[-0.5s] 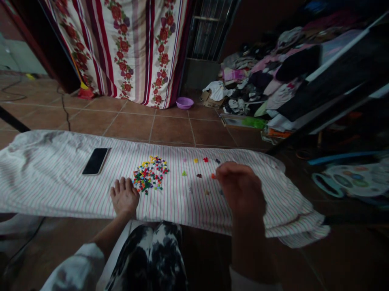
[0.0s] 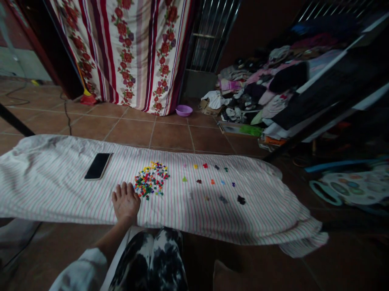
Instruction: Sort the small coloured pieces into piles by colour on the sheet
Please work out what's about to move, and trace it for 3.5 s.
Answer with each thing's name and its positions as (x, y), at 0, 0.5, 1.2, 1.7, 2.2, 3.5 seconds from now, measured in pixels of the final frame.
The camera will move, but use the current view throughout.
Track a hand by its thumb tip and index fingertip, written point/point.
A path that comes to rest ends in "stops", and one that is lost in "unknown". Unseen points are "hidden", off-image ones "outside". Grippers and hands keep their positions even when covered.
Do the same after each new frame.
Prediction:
small dark piece: hidden hidden (153, 170) (155, 173) hidden (217, 171)

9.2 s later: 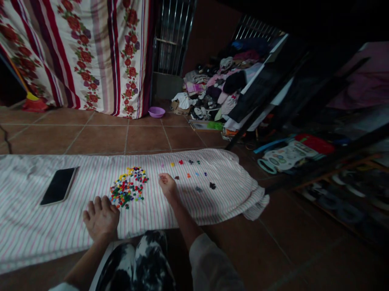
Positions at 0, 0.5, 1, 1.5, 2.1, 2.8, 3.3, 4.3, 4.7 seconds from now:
small grey piece: (160, 176) (180, 179) (189, 186) (200, 190) (197, 190) stops
right hand: (160, 180)/(159, 176) (180, 183)/(179, 178) (191, 189)/(189, 185) (201, 194)/(200, 191) (199, 194)/(198, 191) (198, 192)/(200, 188) (198, 192)/(199, 187) (197, 187)/(197, 184) (170, 191)/(166, 189)

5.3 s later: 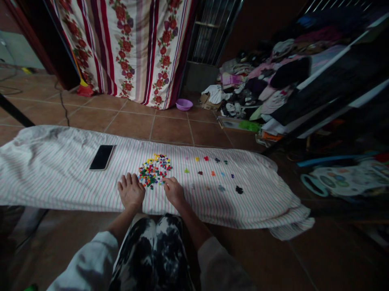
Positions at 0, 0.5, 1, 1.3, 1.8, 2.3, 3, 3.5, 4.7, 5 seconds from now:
small dark grey-green piece: hidden hidden hidden hidden hidden (164, 176) (182, 178) (203, 181) (217, 178) (215, 175)
right hand: (166, 184)/(162, 180) (160, 174)/(157, 173) (156, 174)/(155, 172) (156, 174)/(154, 173) (159, 173)/(154, 170) (167, 178)/(165, 175) (182, 180)/(181, 177) (204, 184)/(202, 180) (219, 183)/(216, 177) (218, 180)/(215, 175)

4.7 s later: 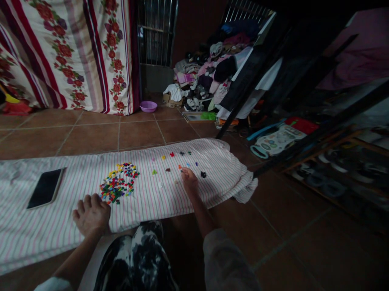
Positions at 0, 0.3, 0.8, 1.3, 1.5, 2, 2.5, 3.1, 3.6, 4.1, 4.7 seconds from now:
small dark grey-green piece: (181, 170) (180, 168) (184, 157) (185, 155) (184, 154) (184, 153) hidden hidden hidden hidden hidden
small dark teal piece: hidden hidden hidden hidden hidden hidden hidden (131, 173) (131, 171) (138, 169) (152, 164)
right hand: (184, 174)/(181, 169) (182, 172)/(180, 168) (186, 159)/(183, 157) (187, 156)/(185, 155) (186, 156)/(184, 155) (187, 155)/(185, 153) (145, 171)/(141, 171) (133, 175)/(131, 175) (133, 174)/(131, 173) (139, 172)/(137, 170) (152, 165)/(152, 163)

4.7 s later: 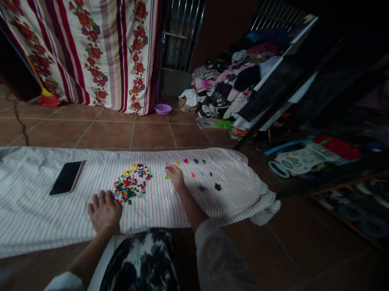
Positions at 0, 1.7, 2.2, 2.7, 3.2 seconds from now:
small dark teal piece: (166, 168) (200, 162) (199, 162) hidden hidden
right hand: (166, 170)/(166, 168) (201, 165)/(199, 164) (201, 164)/(199, 162) unknown

